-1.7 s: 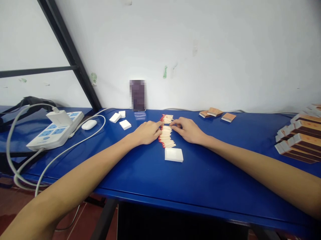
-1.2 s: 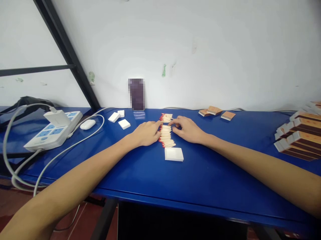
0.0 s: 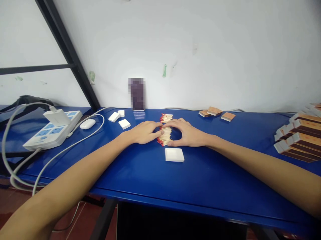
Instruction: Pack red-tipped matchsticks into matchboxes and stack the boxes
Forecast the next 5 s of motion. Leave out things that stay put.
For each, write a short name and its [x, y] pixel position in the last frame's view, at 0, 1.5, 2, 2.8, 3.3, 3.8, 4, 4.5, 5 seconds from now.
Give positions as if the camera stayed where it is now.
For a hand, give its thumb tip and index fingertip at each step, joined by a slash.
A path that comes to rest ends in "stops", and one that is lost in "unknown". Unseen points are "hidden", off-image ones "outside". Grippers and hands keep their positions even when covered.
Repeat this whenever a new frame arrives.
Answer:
left hand: [164, 132]/[164, 129] [163, 136]/[163, 131] [166, 141]/[162, 133] [164, 141]/[163, 136] [165, 141]/[162, 137] [166, 140]/[163, 135] [166, 139]/[164, 134] [165, 137]/[167, 129] [172, 156]/[176, 147]
right hand: [166, 145]/[161, 129] [165, 139]/[161, 132] [165, 140]/[161, 133] [166, 139]/[162, 135] [166, 139]/[162, 132] [166, 138]/[163, 135] [166, 138]/[163, 135] [166, 138]/[164, 136] [170, 138]/[166, 137]

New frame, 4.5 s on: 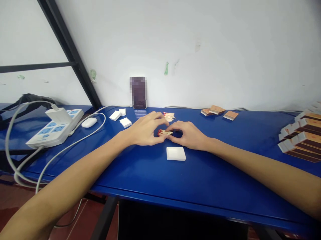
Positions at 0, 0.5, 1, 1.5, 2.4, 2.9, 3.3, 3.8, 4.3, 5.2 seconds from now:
white matchbox tray: [176, 153] [172, 149] [170, 149] [170, 148] [168, 148] stops
left hand: [166, 136]/[168, 128] [174, 155]/[177, 146] [165, 131]/[167, 125] [172, 157]/[167, 143] [169, 140]/[168, 132] [166, 137]/[167, 133] [163, 136]/[164, 134] [163, 135]/[163, 136] [163, 135]/[163, 135] [169, 141]/[166, 140]
right hand: [168, 137]/[165, 134] [171, 137]/[167, 135] [167, 136]/[164, 135] [167, 136]/[167, 137] [167, 136]/[164, 134] [168, 136]/[163, 135] [168, 135]/[162, 136] [167, 136]/[162, 135] [166, 136]/[164, 135] [165, 141]/[170, 142]

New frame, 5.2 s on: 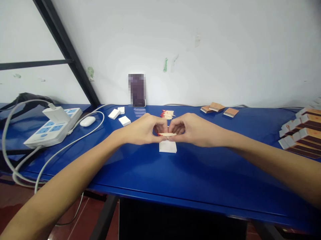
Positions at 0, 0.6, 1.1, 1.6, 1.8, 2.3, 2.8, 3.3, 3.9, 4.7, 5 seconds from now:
bunch of red-tipped matchsticks: [167, 135] [168, 141] [167, 143] [167, 143] [167, 143] [168, 143] [166, 144] [167, 144] [166, 145] [169, 145] [170, 147]
left hand: [168, 139]/[165, 138] [168, 146]/[164, 144] [163, 148]/[162, 142] [163, 153]/[163, 144] [164, 153]/[164, 143] [165, 146]/[160, 141] [160, 141]/[159, 144] [167, 142]/[164, 144] [167, 144]/[165, 146] [173, 148]/[170, 147] [172, 148]/[172, 152]
right hand: [165, 139]/[170, 140] [167, 145]/[172, 147] [172, 146]/[170, 144] [175, 145]/[173, 146] [172, 145]/[171, 147] [175, 150]/[164, 140] [172, 148]/[169, 145] [171, 146]/[170, 145] [172, 147]/[171, 146] [171, 143]/[170, 144] [172, 145]/[170, 145]

